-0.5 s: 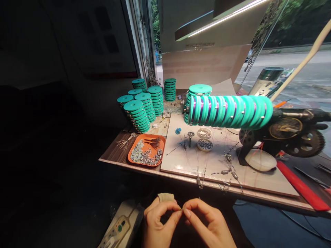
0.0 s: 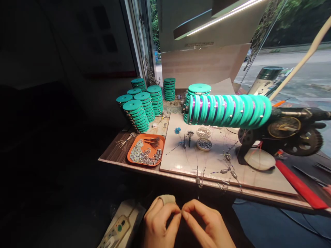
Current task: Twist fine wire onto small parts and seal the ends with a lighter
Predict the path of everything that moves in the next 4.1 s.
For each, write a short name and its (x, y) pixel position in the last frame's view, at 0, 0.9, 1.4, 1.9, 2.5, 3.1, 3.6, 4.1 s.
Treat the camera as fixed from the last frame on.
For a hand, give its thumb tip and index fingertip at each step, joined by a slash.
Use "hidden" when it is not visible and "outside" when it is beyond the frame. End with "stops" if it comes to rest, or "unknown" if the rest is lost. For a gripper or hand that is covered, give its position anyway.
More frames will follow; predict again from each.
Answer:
left hand: (175, 209)/(181, 217) (175, 211)/(178, 216) (175, 212)/(180, 220) (175, 210)/(180, 217) (176, 213)/(179, 217) (175, 214)/(177, 224) (176, 214)/(179, 218) (177, 215)/(179, 220)

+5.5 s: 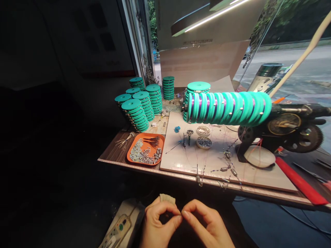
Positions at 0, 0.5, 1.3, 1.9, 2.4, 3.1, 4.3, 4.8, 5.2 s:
left hand: (180, 214)/(180, 219) (180, 213)/(180, 217) (178, 214)/(179, 221) (174, 215)/(178, 226) (178, 214)/(180, 222) (177, 215)/(179, 226) (180, 219)/(185, 222) (181, 216)/(181, 222) (182, 215)/(182, 222)
right hand: (183, 211)/(183, 222) (183, 210)/(183, 222) (182, 212)/(183, 224) (183, 214)/(185, 228) (185, 213)/(187, 226) stops

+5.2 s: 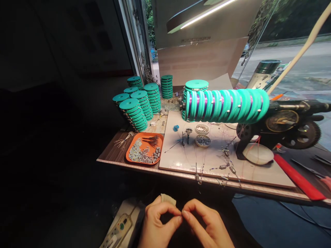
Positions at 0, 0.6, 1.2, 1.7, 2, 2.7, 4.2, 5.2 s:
left hand: (181, 214)/(181, 221) (179, 214)/(181, 222) (173, 217)/(177, 229) (180, 218)/(183, 220) (179, 216)/(181, 222) (174, 214)/(180, 224) (180, 220)/(183, 225) (183, 215)/(180, 221)
right hand: (184, 211)/(185, 223) (184, 212)/(186, 224) (184, 217)/(186, 231) (186, 212)/(187, 225) (184, 213)/(187, 226) (183, 214)/(187, 228) (185, 212)/(187, 227) (184, 213)/(185, 226)

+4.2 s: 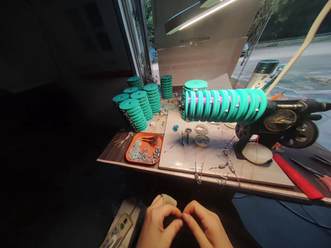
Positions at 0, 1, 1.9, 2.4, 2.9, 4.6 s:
small thin part with fine wire: (182, 216) (181, 215) (180, 217) (183, 202) (185, 171) (232, 190)
left hand: (179, 219)/(182, 224) (182, 215)/(179, 220) (176, 216)/(177, 226) (179, 210)/(182, 194) (179, 198)/(182, 182) (219, 193)/(218, 201)
right hand: (184, 212)/(186, 226) (183, 212)/(184, 225) (182, 216)/(184, 229) (189, 198)/(189, 208) (188, 169)/(188, 172) (241, 183)/(231, 191)

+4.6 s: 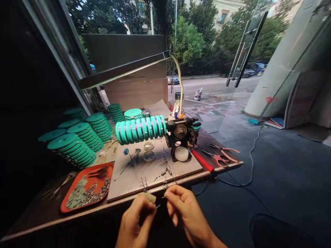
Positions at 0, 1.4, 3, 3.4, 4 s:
small thin part with fine wire: (161, 201) (192, 230) hidden (143, 219) (137, 230)
right hand: (163, 192)/(164, 202) (194, 236)/(193, 246) unknown

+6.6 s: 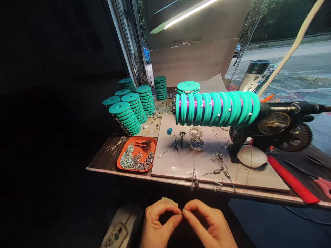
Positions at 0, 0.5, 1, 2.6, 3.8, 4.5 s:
small thin part with fine wire: (182, 213) (182, 212) (182, 214) (205, 205) (204, 208) (191, 225)
left hand: (182, 214)/(182, 217) (182, 216)/(182, 217) (180, 216)/(182, 220) (192, 213)/(195, 219) (196, 207)/(196, 204) (186, 215)/(183, 205)
right hand: (184, 211)/(184, 221) (184, 210)/(184, 220) (183, 213)/(183, 223) (205, 204)/(205, 213) (205, 208)/(206, 217) (192, 224)/(194, 238)

